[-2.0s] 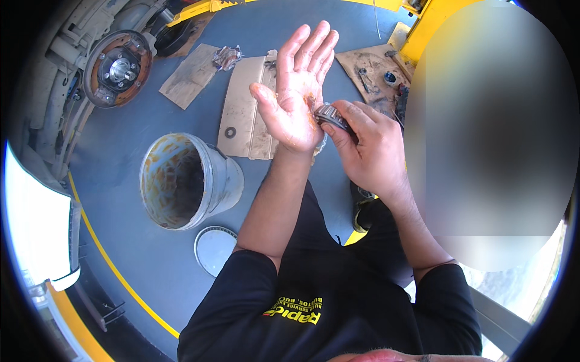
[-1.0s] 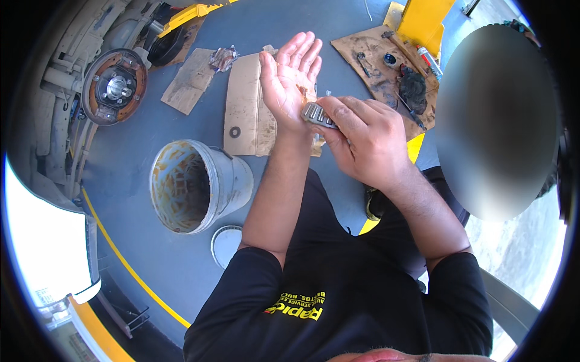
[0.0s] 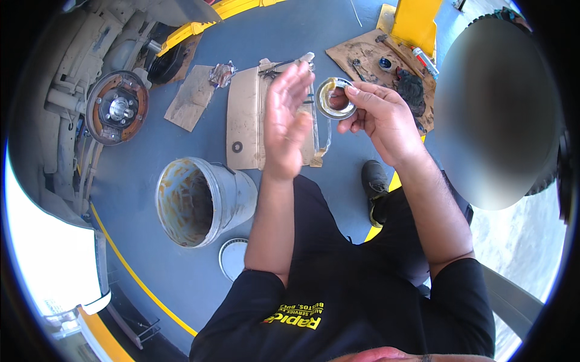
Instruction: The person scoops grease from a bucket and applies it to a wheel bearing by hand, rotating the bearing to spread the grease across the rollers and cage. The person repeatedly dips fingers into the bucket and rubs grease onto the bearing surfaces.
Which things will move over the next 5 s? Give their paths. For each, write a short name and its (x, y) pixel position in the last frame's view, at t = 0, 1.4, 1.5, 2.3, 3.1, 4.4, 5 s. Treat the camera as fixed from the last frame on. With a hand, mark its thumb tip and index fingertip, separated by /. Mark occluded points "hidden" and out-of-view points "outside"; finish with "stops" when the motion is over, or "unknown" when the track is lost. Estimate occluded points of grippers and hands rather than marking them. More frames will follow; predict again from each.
tapered roller wheel bearing: (336, 98) (325, 105) (325, 105) (317, 119) (301, 130) (296, 133) (317, 111)
left hand: (300, 109)/(295, 64) (307, 102)/(277, 72) (307, 104)/(279, 73) (286, 127)/(322, 91) (196, 158)/(212, 60) (199, 127)/(256, 48) (308, 122)/(298, 90)
right hand: (350, 86)/(333, 95) (336, 108)/(329, 92) (336, 111)/(329, 94) (335, 128)/(318, 104) (305, 146)/(309, 122) (302, 143)/(301, 120) (329, 108)/(316, 104)

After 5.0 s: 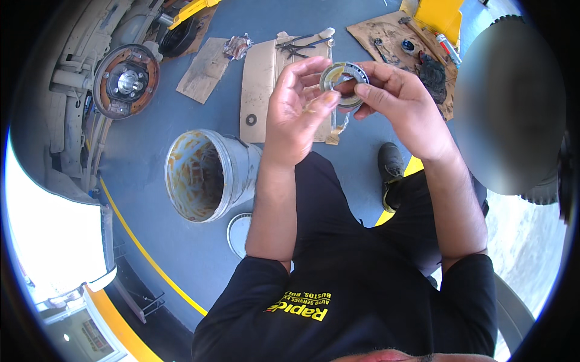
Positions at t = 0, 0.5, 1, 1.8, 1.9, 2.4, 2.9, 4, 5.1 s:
tapered roller wheel bearing: (343, 84) (340, 90) (339, 90) (330, 89) (325, 96) (308, 124) (325, 119) (323, 122) (319, 100)
left hand: (333, 96)/(324, 61) (331, 88)/(302, 54) (328, 93)/(296, 51) (201, 91)/(254, 33) (191, 99)/(242, 27) (182, 120)/(238, 25) (213, 74)/(274, 30) (228, 92)/(269, 40) (184, 104)/(245, 26)
right hand: (358, 82)/(343, 77) (356, 101)/(350, 75) (351, 99)/(346, 77) (343, 97)/(334, 71) (335, 109)/(334, 76) (327, 138)/(316, 108) (332, 114)/(324, 102) (341, 140)/(332, 122) (324, 120)/(318, 92)

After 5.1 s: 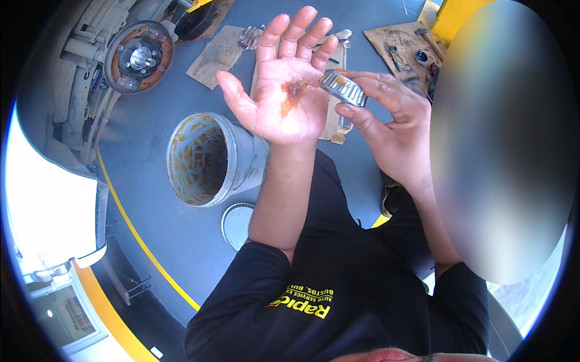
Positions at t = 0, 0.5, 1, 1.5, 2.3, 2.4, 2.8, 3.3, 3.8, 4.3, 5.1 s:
tapered roller wheel bearing: (343, 90) (337, 108) (348, 83) (351, 82) (340, 98) (332, 105) (369, 87) (394, 77) (380, 118) (398, 126) (325, 115)
left hand: (208, 75)/(279, 10) (207, 75)/outside (198, 81)/(289, 2) (205, 99)/(280, 5) (225, 80)/(292, 2) (217, 80)/(284, 2) (238, 117)/(315, 17) (365, 186)/(390, 120) (360, 216)/(388, 142) (354, 238)/(408, 164) (206, 102)/(250, 18)
right hand: (344, 110)/(343, 82) (338, 127)/(337, 97) (345, 106)/(347, 78) (350, 87)/(348, 80) (339, 112)/(343, 91) (334, 125)/(335, 103) (369, 96)/(369, 90) (396, 92)/(396, 68) (384, 137)/(379, 106) (410, 137)/(391, 110) (323, 128)/(325, 102)

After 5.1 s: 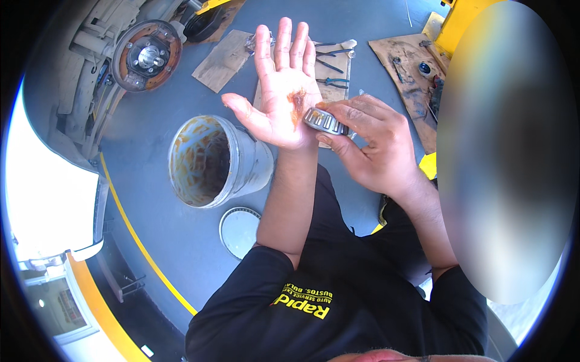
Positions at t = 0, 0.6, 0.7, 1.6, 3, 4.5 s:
tapered roller wheel bearing: (326, 122) (333, 95) (329, 107) (344, 90) (339, 93) (334, 108)
right hand: (324, 135)/(327, 110) (332, 107)/(341, 86) (326, 123)/(333, 97) (338, 111)/(342, 82) (338, 94)/(334, 89) (338, 103)/(331, 99)

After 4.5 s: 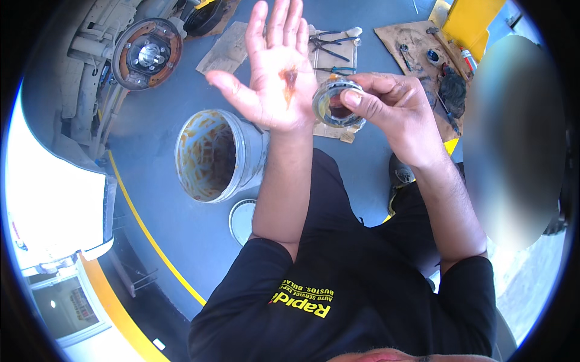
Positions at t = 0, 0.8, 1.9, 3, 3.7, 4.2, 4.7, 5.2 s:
tapered roller wheel bearing: (339, 102) (344, 104) (352, 91) (344, 105) (329, 110) (345, 88) (340, 103) (339, 105)
left hand: (197, 86)/(254, 1) (222, 145)/outside (235, 65)/(301, 19) (221, 84)/(284, 19) (236, 71)/(302, 13) (249, 56)/(318, 16) (253, 49)/(335, 23) (275, 42)/(340, 30)
right hand: (342, 97)/(336, 92) (339, 112)/(347, 90) (352, 111)/(355, 84) (342, 122)/(343, 90) (328, 124)/(329, 93) (338, 117)/(343, 90) (343, 121)/(341, 91) (340, 124)/(341, 88)

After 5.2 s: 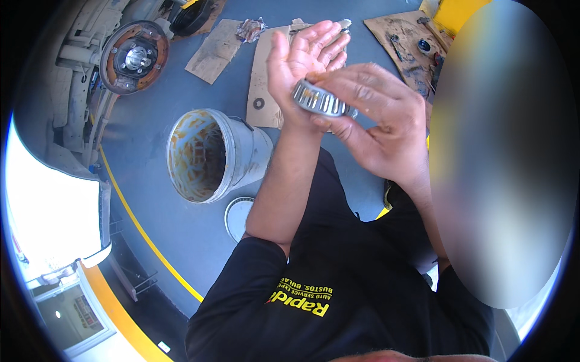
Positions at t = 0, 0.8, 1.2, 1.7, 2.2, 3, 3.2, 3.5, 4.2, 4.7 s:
tapered roller wheel bearing: (322, 100) (324, 94) (325, 95) (329, 98) (329, 99) (326, 101) (345, 80) (338, 95) (335, 83) (339, 96)
left hand: (254, 39)/(322, 21) (210, 70)/(292, 9) (211, 64)/(297, 4) (199, 89)/(267, 1) unknown
right hand: (324, 120)/(323, 83) (322, 109)/(327, 77) (326, 106)/(328, 76) (323, 102)/(331, 82) (326, 109)/(327, 83) (324, 112)/(327, 79) (335, 96)/(343, 70) (333, 91)/(331, 82) (332, 77)/(331, 72) (329, 102)/(336, 81)

